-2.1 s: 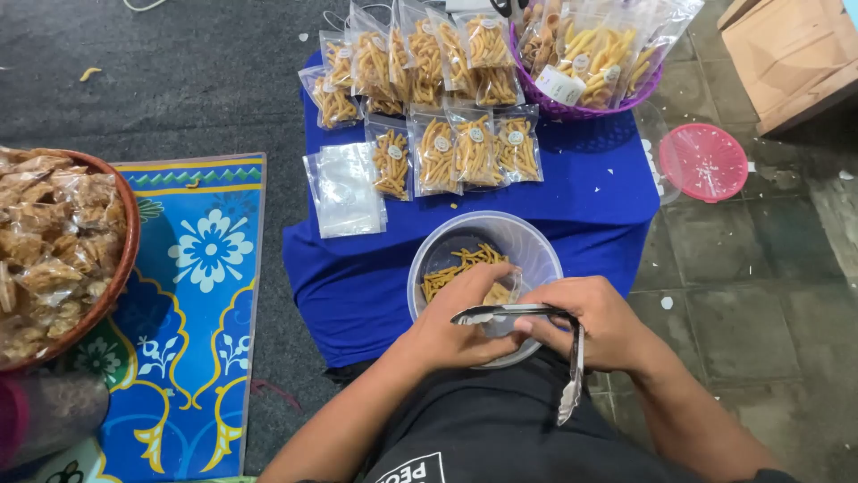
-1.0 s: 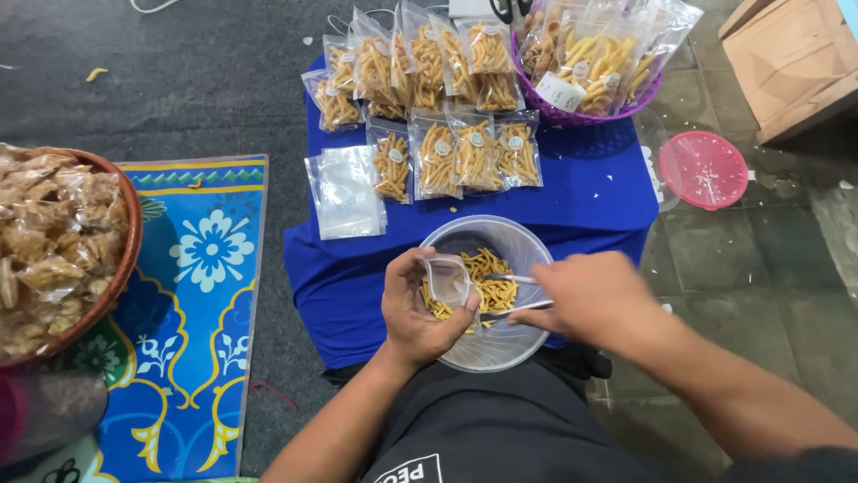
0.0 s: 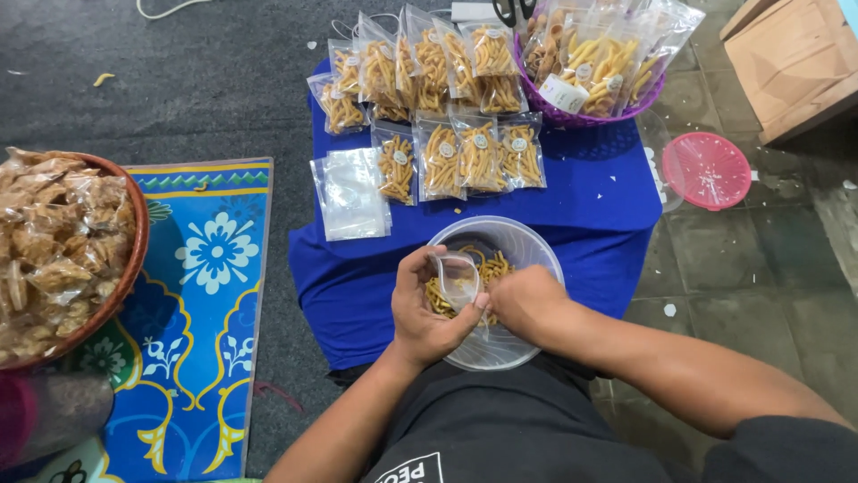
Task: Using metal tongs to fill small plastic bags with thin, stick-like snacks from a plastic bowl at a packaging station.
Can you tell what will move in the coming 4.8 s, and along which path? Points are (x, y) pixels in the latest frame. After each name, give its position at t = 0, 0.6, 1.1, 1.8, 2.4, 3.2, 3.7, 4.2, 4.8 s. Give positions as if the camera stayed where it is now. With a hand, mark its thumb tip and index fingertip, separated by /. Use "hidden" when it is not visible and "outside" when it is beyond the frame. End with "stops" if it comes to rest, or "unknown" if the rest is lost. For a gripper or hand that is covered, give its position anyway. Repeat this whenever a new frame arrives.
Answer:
metal tongs: hidden (563, 307) (599, 285) (569, 275) (552, 279) (563, 267) (531, 282) (539, 304) (549, 297)
small clear plastic bag: (457, 282) (440, 276) (450, 268) (471, 280) (472, 282) (480, 280) (482, 285) (457, 277) (445, 284)
bunch of yellow snack sticks: hidden (534, 295) (550, 265) (517, 259) (504, 264) (502, 265) (483, 285) (458, 269) (446, 280)
left hand: (486, 297)/(439, 247) (464, 287)/(422, 244) (480, 288)/(435, 236) (506, 285)/(458, 232) (509, 295)/(467, 239) (505, 293)/(473, 239) (507, 299)/(479, 244) (480, 289)/(437, 240) (484, 304)/(413, 238)
right hand: (497, 300)/(504, 301) (578, 320)/(598, 321) (629, 315)/(617, 269) (587, 297)/(584, 257) (560, 299)/(575, 271) (580, 282)/(597, 268) (543, 301)/(593, 281) (545, 323)/(586, 306) (484, 308)/(504, 310)

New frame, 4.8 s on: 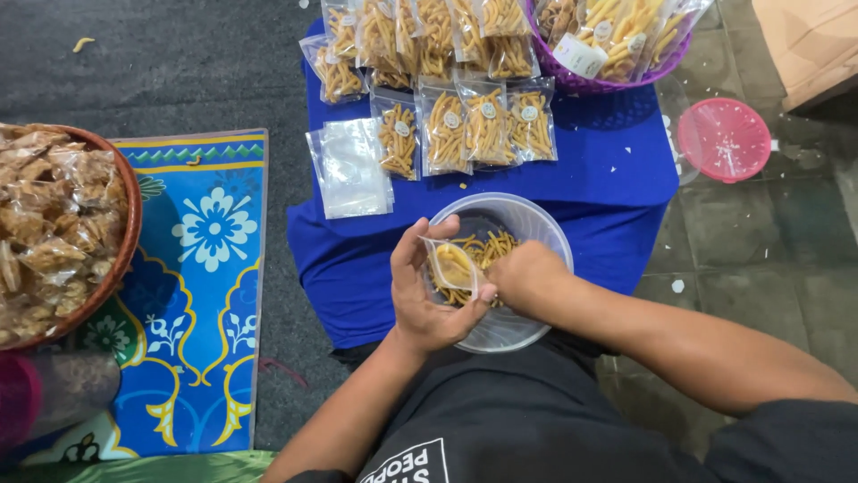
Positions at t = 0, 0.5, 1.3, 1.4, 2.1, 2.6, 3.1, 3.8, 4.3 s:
metal tongs: (560, 277) (570, 271) (580, 256) (568, 260) (573, 249) (561, 263) (600, 248) (528, 285) (535, 286)
small clear plastic bag: (452, 267) (436, 256) (479, 251) (479, 254) (485, 253) (490, 262) (483, 257) (459, 249) (459, 248)
bunch of yellow snack sticks: (453, 263) (436, 248) hidden hidden hidden hidden hidden hidden hidden
bunch of yellow snack sticks: hidden (510, 261) (502, 235) (495, 239) (503, 237) (507, 246) (495, 249) hidden hidden
left hand: (493, 287)/(418, 219) (463, 268)/(412, 221) (508, 266)/(473, 216) (508, 265)/(476, 217) (505, 271)/(474, 217) (513, 277)/(491, 225) (503, 272)/(476, 216) (474, 258)/(453, 200) (495, 284)/(445, 206)
right hand: (490, 286)/(510, 288) (582, 288)/(604, 281) (594, 283)/(597, 271) (584, 283)/(598, 265) (594, 273)/(639, 261) (569, 281)/(624, 270) (596, 288)/(651, 233) (528, 307)/(556, 277) (505, 287)/(520, 286)

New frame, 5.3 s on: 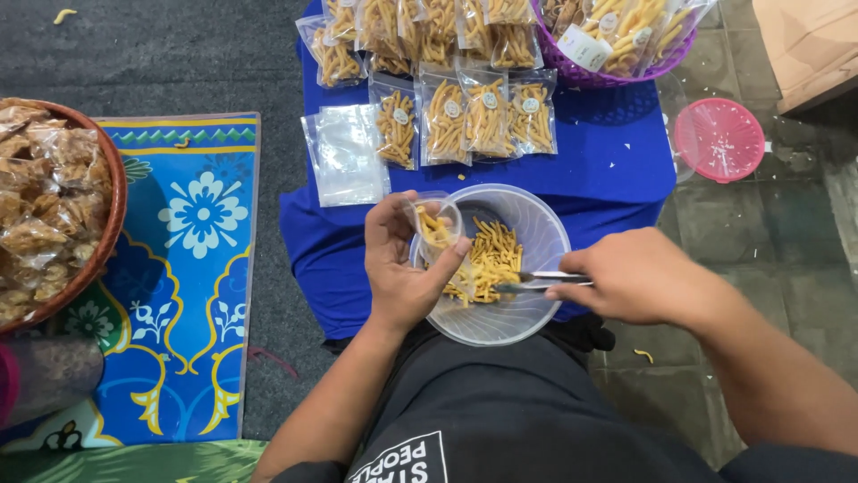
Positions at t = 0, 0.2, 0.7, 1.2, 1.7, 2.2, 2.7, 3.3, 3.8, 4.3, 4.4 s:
metal tongs: (547, 280) (570, 265) (602, 252) (648, 233) (596, 240) (549, 239) (543, 253) (549, 265) (570, 250) (540, 283) (523, 286)
small clear plastic bag: (436, 231) (447, 232) (444, 239) (483, 242) (497, 249) (489, 250) (500, 267) (518, 272) (500, 258) (473, 251) (470, 248)
bunch of yellow snack sticks: (493, 275) (516, 257) (532, 239) (551, 221) (523, 225) (493, 240) hidden hidden hidden hidden hidden
left hand: (462, 243)/(413, 198) (475, 246)/(430, 198) (469, 251)/(430, 201) (506, 257)/(471, 207) (518, 256)/(498, 203) (519, 264)/(494, 201) (539, 287)/(512, 215) (545, 285)/(540, 223) (525, 280)/(513, 225) (496, 273)/(468, 213) (496, 262)/(468, 209)
right hand: (553, 292)/(572, 281) (582, 279)/(597, 275) (623, 272)/(624, 268) (665, 254)/(669, 249) (610, 261)/(631, 225) (558, 260)/(613, 237) (556, 273)/(608, 255) (551, 290)/(590, 260) (593, 273)/(625, 230) (553, 301)/(600, 281) (540, 308)/(564, 289)

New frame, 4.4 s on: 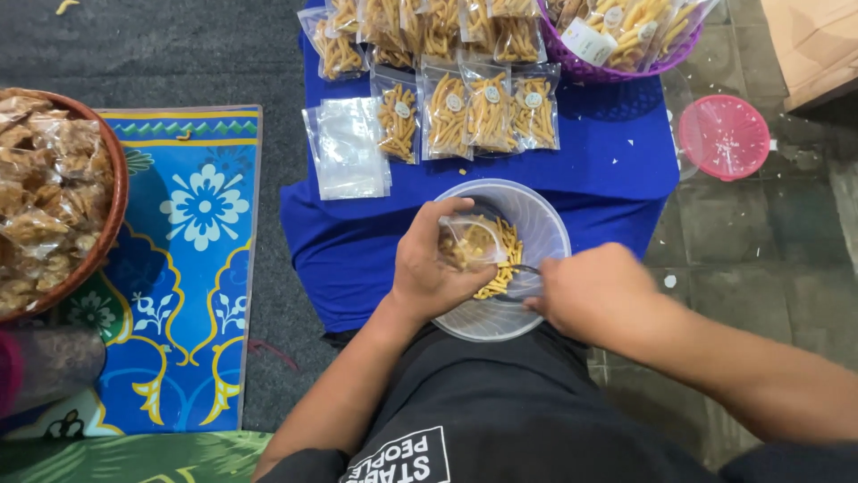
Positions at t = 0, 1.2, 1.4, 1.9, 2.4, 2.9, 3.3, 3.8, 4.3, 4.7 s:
metal tongs: (523, 282) (569, 255) (596, 255) (645, 232) (594, 234) (585, 239) (588, 238) (595, 241) (559, 247) (537, 245)
small clear plastic bag: (471, 243) (455, 238) (457, 234) (478, 230) (484, 237) (486, 241) (485, 239) (490, 243) (512, 268) (501, 255)
bunch of yellow snack sticks: hidden (516, 244) (533, 241) (561, 209) (514, 217) (502, 226) (497, 234) (513, 237) (509, 243) (506, 248)
left hand: (496, 257)/(469, 203) (499, 245)/(463, 215) (489, 235)/(467, 209) (505, 233)/(482, 195) (507, 247)/(492, 198) (510, 258)/(497, 201) (510, 252)/(488, 188) (506, 260)/(497, 202) (506, 277)/(533, 220) (509, 273)/(514, 212)
right hand: (540, 304)/(564, 285) (578, 264)/(613, 263) (618, 269)/(633, 258) (665, 248)/(668, 243) (612, 247)/(631, 232) (598, 258)/(642, 240) (600, 249)/(639, 237) (611, 249)/(675, 240) (567, 257)/(636, 240) (540, 262)/(589, 234)

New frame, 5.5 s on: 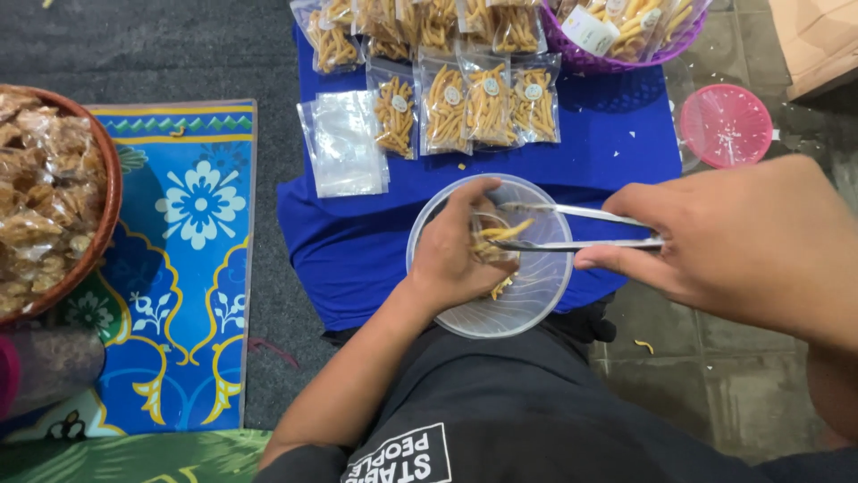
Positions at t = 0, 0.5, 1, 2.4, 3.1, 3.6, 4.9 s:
metal tongs: (583, 229) (551, 189) (533, 204) (545, 270) (551, 240) (565, 256) (568, 309)
small clear plastic bag: (491, 239) (484, 237) (501, 246) (492, 250) (499, 246) (507, 248) (467, 235)
left hand: (511, 259)/(493, 184) (507, 249)/(479, 163) (514, 251)/(500, 186) (503, 253)/(499, 247) (521, 245)/(509, 242) (509, 243)/(528, 223) (500, 248)/(476, 203)
right hand: (591, 258)/(651, 219) (590, 225)/(560, 212) (515, 240)/(524, 228) (525, 240)/(532, 246) (536, 227)/(534, 228) (540, 241)/(536, 244) (543, 321)/(558, 318)

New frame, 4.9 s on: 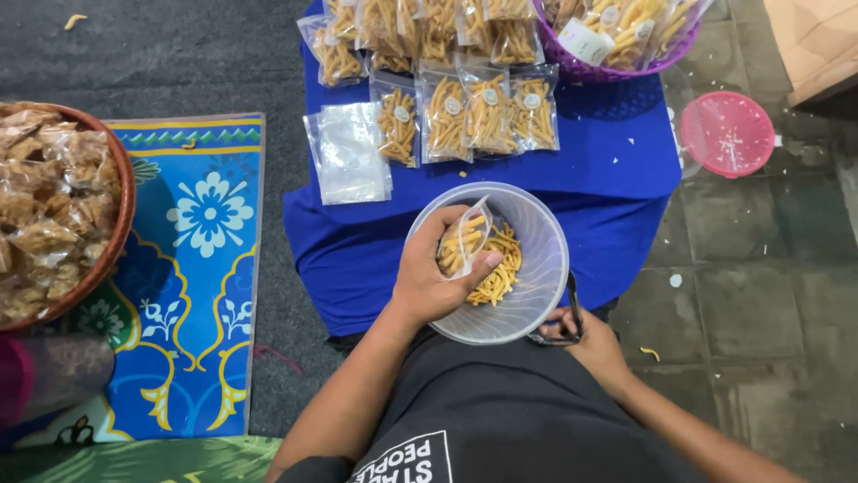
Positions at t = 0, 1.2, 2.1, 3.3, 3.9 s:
metal tongs: (568, 315) (654, 329) (643, 326) (653, 334) (652, 333)
left hand: (496, 254)/(473, 211) (501, 260)/(480, 224) (501, 260)/(481, 227) stops
right hand: (544, 327)/(559, 325) (620, 323)/(626, 335) (622, 356)/(622, 351) (656, 365)/(675, 354) (656, 361)/(670, 351)

